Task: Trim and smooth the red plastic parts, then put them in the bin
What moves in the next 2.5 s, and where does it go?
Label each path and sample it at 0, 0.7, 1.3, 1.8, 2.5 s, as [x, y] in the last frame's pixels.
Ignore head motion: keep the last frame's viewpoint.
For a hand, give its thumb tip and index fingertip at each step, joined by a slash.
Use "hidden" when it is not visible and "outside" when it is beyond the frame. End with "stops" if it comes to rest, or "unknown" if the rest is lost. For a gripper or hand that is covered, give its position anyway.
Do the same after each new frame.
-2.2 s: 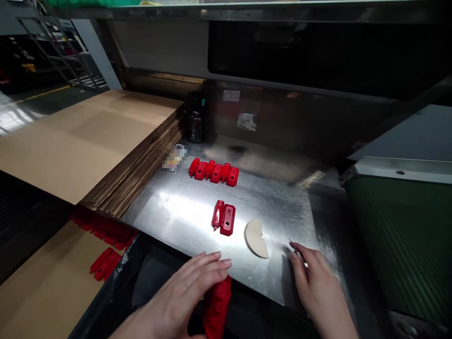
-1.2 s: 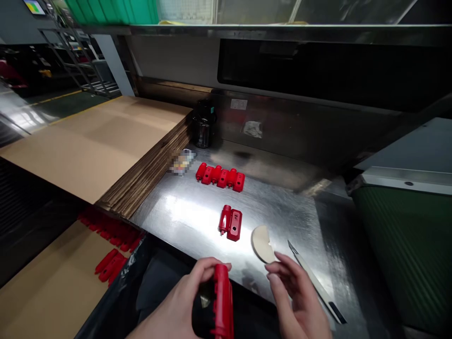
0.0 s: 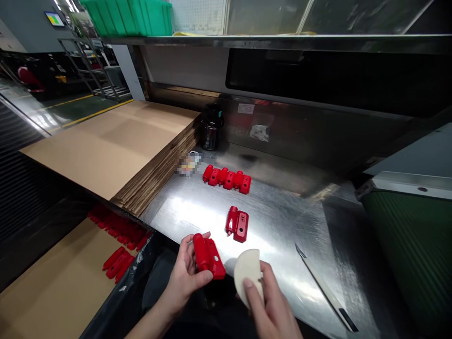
beige half-round smoothing pad: [248, 275] [232, 273] [233, 274] [232, 277] [234, 278]
left hand: [209, 270]/[198, 236] [217, 277]/[189, 237] [218, 278]/[189, 238] [214, 281]/[186, 238] [216, 281]/[188, 239]
right hand: [251, 273]/[247, 268] [230, 278]/[229, 267] [231, 275]/[229, 267] [230, 278]/[227, 269] [231, 283]/[230, 270]

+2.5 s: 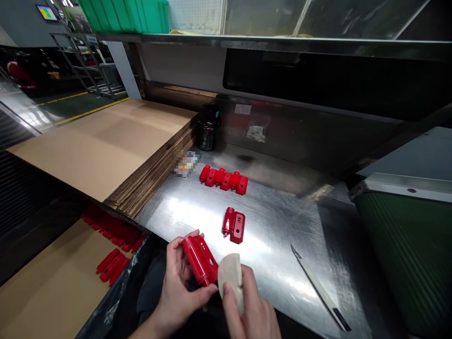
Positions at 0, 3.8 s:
red plastic part: [200, 260] [195, 203]
left hand: [213, 284]/[184, 240] [228, 276]/[221, 247]
right hand: [228, 285]/[227, 271] [240, 252]/[242, 215]

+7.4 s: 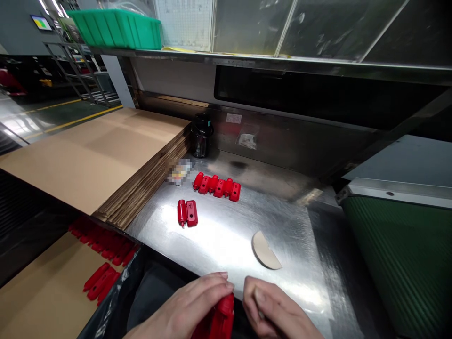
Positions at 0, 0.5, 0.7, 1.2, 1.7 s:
red plastic part: [220, 318] [219, 318] [216, 308] [207, 273] [196, 257]
beige half-round smoothing pad: [265, 251] [265, 251] [265, 251] [263, 250] [223, 279]
slim trimming knife: [261, 312] [251, 306] [292, 278] [306, 274] [306, 274]
left hand: [217, 337]/[231, 289] [215, 319]/[232, 284] outside/[227, 276] [194, 288]/[202, 244] [204, 274]/[182, 240]
right hand: [252, 285]/[254, 318] [228, 300]/[234, 315] [271, 264]/[267, 268] [266, 254]/[271, 246] [222, 286]/[218, 281]

